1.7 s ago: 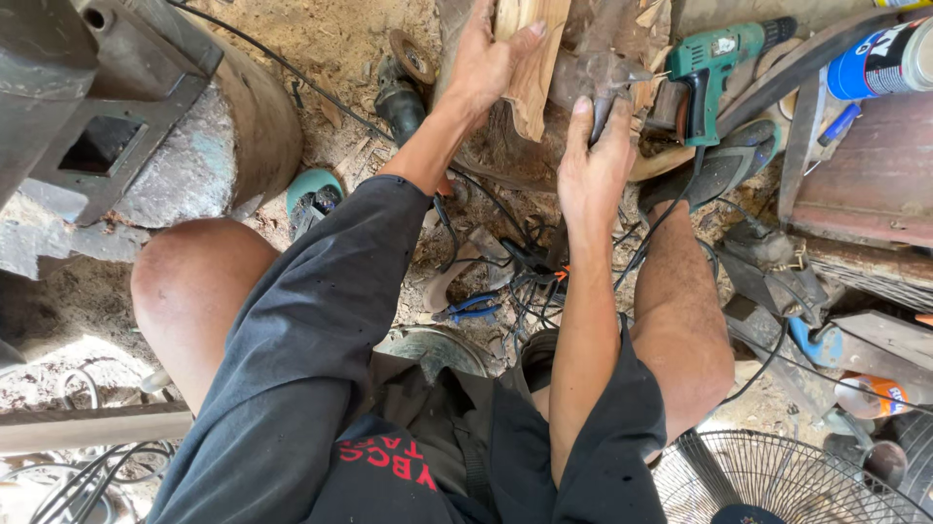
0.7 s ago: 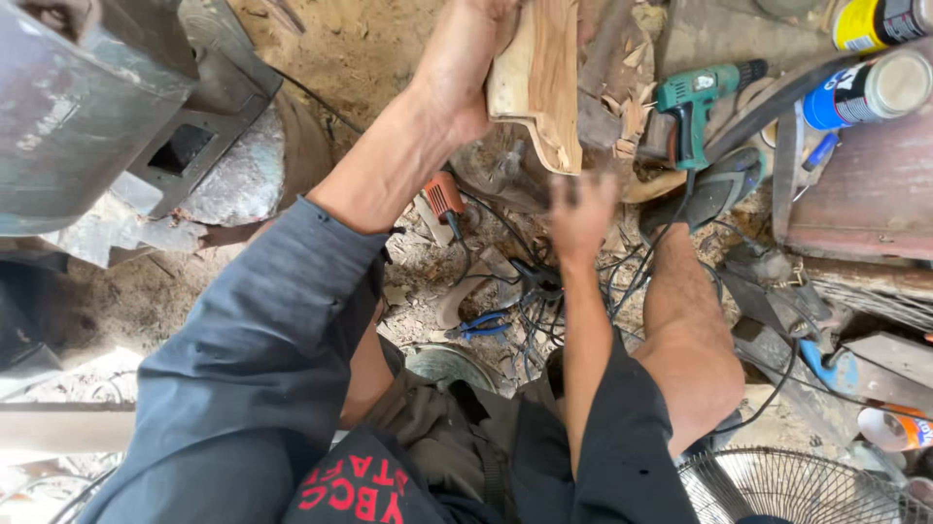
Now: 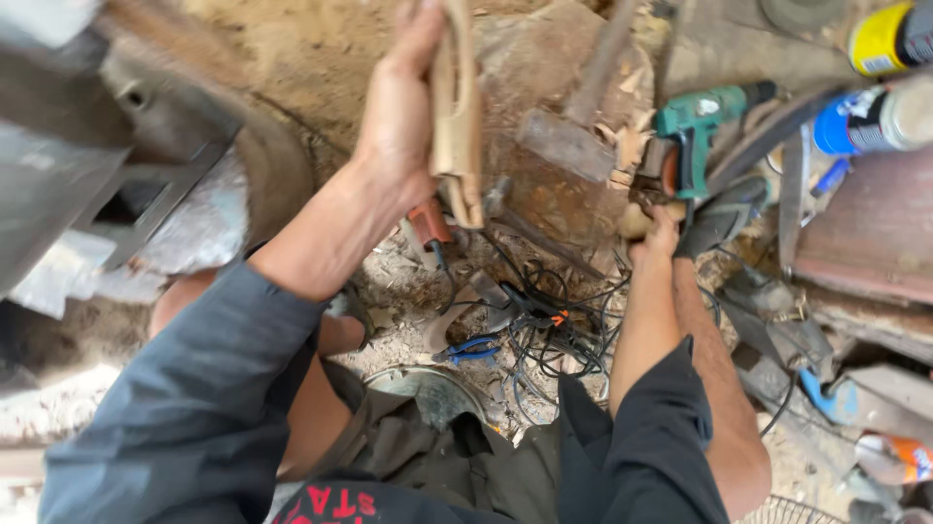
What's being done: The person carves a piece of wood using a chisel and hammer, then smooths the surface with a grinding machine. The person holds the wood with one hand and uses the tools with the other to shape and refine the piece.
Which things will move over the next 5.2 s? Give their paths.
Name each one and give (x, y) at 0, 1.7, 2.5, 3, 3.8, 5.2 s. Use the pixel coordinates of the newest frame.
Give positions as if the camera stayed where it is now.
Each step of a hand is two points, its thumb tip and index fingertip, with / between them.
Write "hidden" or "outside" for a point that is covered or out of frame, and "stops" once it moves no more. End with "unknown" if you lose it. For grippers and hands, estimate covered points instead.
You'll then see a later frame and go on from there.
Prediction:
carved wooden sheath: (458, 102) hidden (606, 252) (606, 285) (570, 208) hidden
machete with pale wooden handle: (741, 153) (526, 497) outside outside outside outside
right hand: (643, 199)/(643, 196) outside (548, 423)/(601, 424) (514, 442)/(579, 433) (511, 500)/(546, 489) (554, 505)/(570, 484)

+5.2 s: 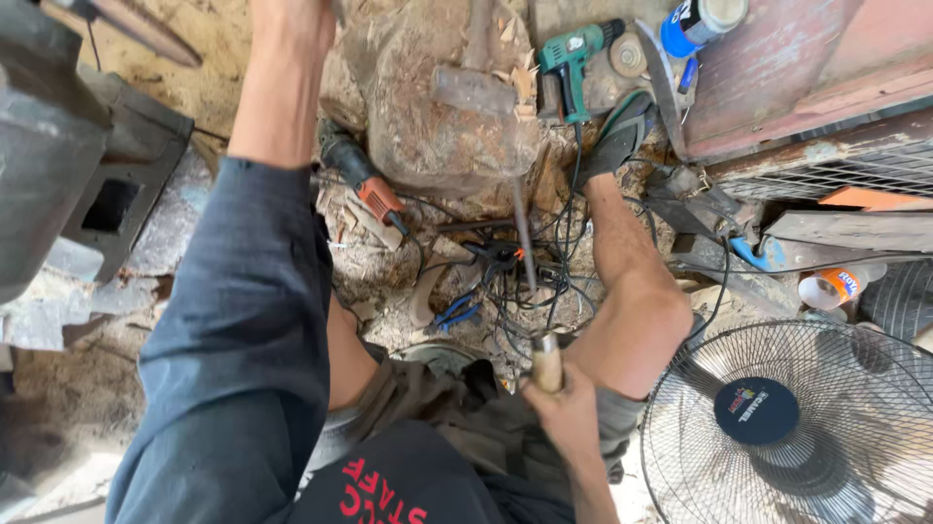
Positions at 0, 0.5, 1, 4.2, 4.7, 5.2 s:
carved wooden sheath: hidden (438, 4) outside (288, 40) (292, 76) (265, 62)
machete with pale wooden handle: (528, 262) (667, 67) (630, 24) (539, 82) stops
right hand: (523, 371)/(533, 352) (625, 102)/(635, 113) (581, 66)/(613, 44) outside outside (248, 63)/(264, 2)

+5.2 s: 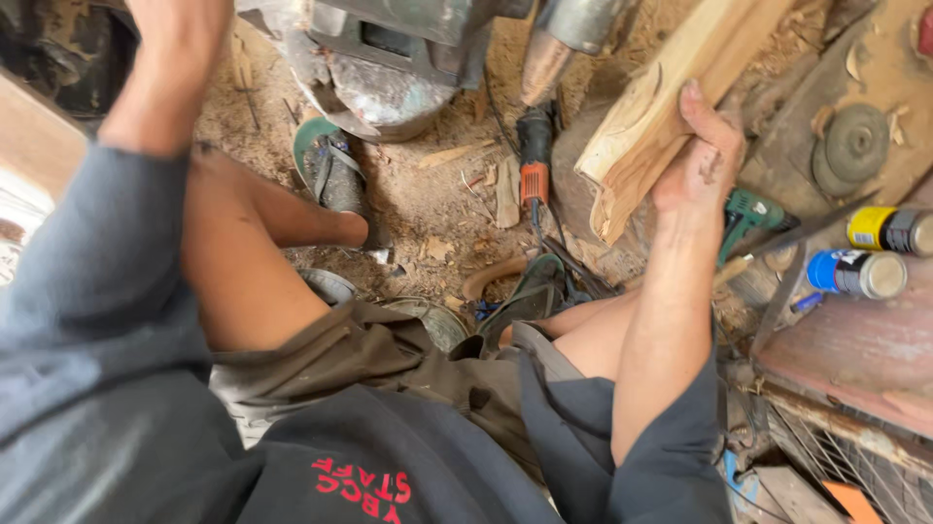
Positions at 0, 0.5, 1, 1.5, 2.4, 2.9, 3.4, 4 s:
carved wooden sheath: (678, 95) (648, 105) (656, 142) (655, 160) (644, 146) (624, 138) (631, 131) (645, 118)
left hand: (246, 25)/(223, 18) (426, 149)/(369, 144) (442, 129)/(399, 90) (441, 118)/(387, 85) (428, 95)/(395, 56) (433, 106)/(396, 57) (441, 111)/(390, 69) (602, 224)/(602, 237)
right hand: (689, 92)/(711, 66) (657, 130)/(643, 107) (663, 155)/(650, 136) (673, 167)/(647, 151) (655, 159)/(639, 136) (636, 155)/(622, 134) (636, 153)/(624, 135) (641, 130)/(633, 115)

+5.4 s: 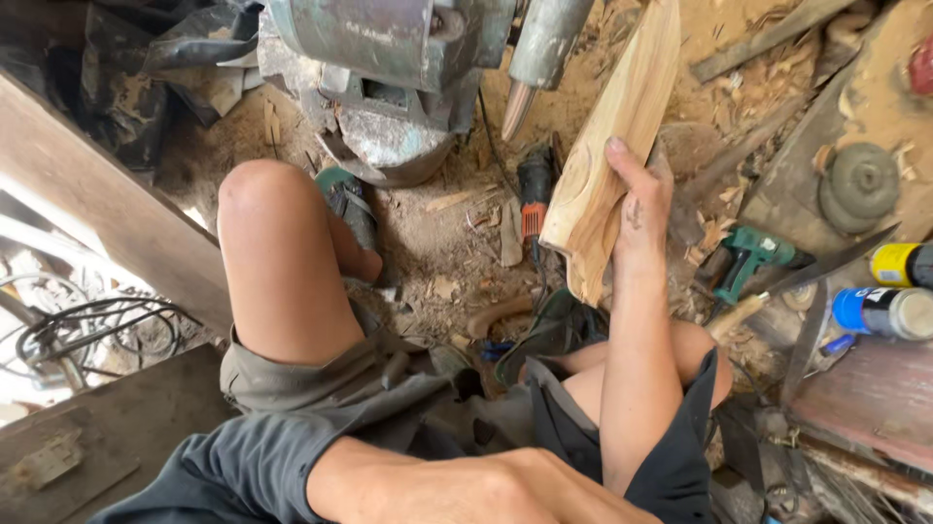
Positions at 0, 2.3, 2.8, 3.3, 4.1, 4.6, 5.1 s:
carved wooden sheath: (615, 138) (581, 81) (575, 73) (573, 98) (593, 102) stops
left hand: outside (593, 88)/(602, 114) (587, 84)/(599, 114) (584, 120)/(598, 149) (593, 164)/(597, 198) (592, 119)/(603, 150) (599, 99)/(609, 131)

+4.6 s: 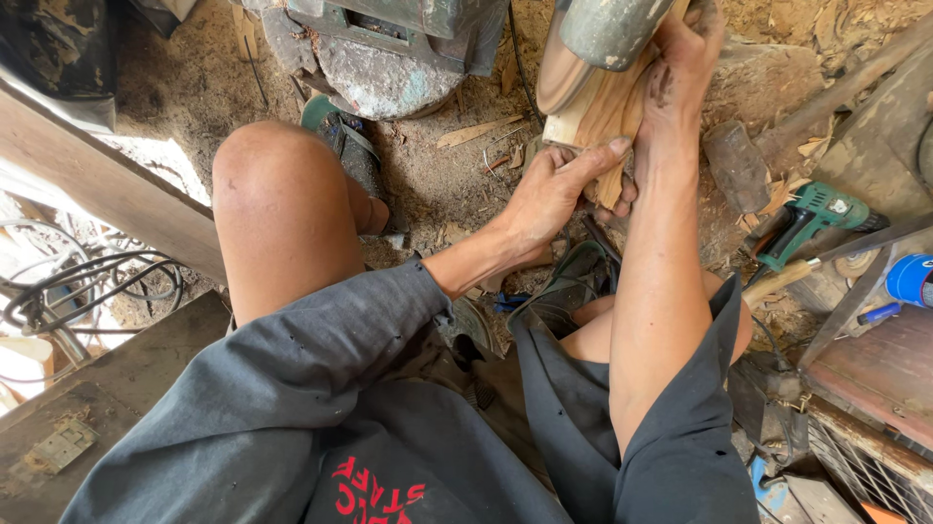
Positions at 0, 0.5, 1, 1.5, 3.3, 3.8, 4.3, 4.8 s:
carved wooden sheath: (609, 95) (616, 93) (626, 82) (612, 91) (655, 141) (813, 246) (780, 264) (710, 252)
left hand: (618, 142)/(631, 177) (631, 110)/(642, 146) (635, 94)/(647, 124) (625, 124)/(640, 158) (596, 263)/(592, 233) (787, 259)/(796, 201) (787, 257)/(776, 243) (715, 240)/(721, 283)
right hand: (654, 8)/outside outside unknown

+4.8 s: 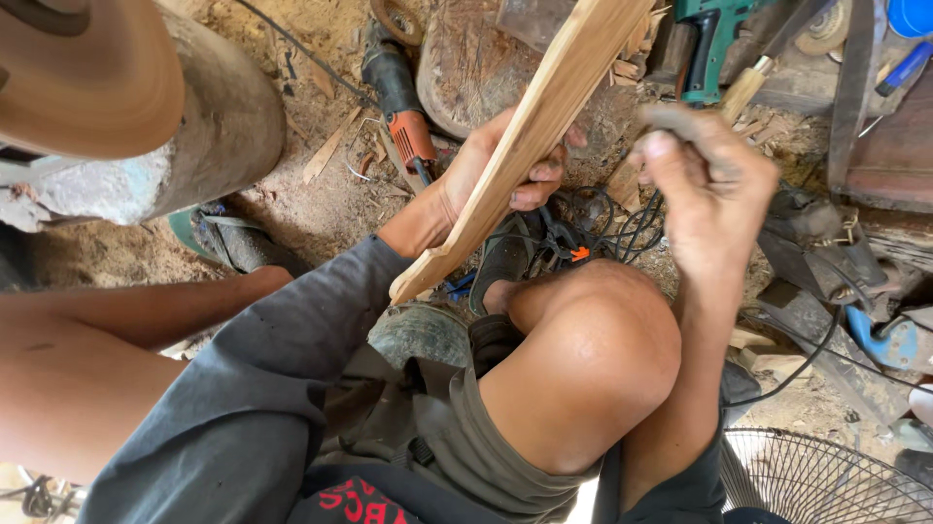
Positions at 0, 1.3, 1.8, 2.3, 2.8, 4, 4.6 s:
carved wooden sheath: (536, 124) (450, 75) (476, 73) (481, 63) (480, 61) (480, 51) (422, 65)
small claw hammer: hidden (573, 186) (639, 204) (602, 41) (577, 36) (572, 43) (640, 130)
left hand: (529, 108)/(576, 147) (446, 26)/(446, 15) (495, 37)/outside (490, 16)/outside (488, 18)/outside (488, 12)/outside outside/(482, 44)
right hand: (667, 129)/(665, 113) (562, 192)/(569, 183) (619, 200)/(668, 173) (577, 68)/(576, 74) (546, 49)/(554, 52) (544, 56)/(555, 64) (587, 129)/(587, 137)

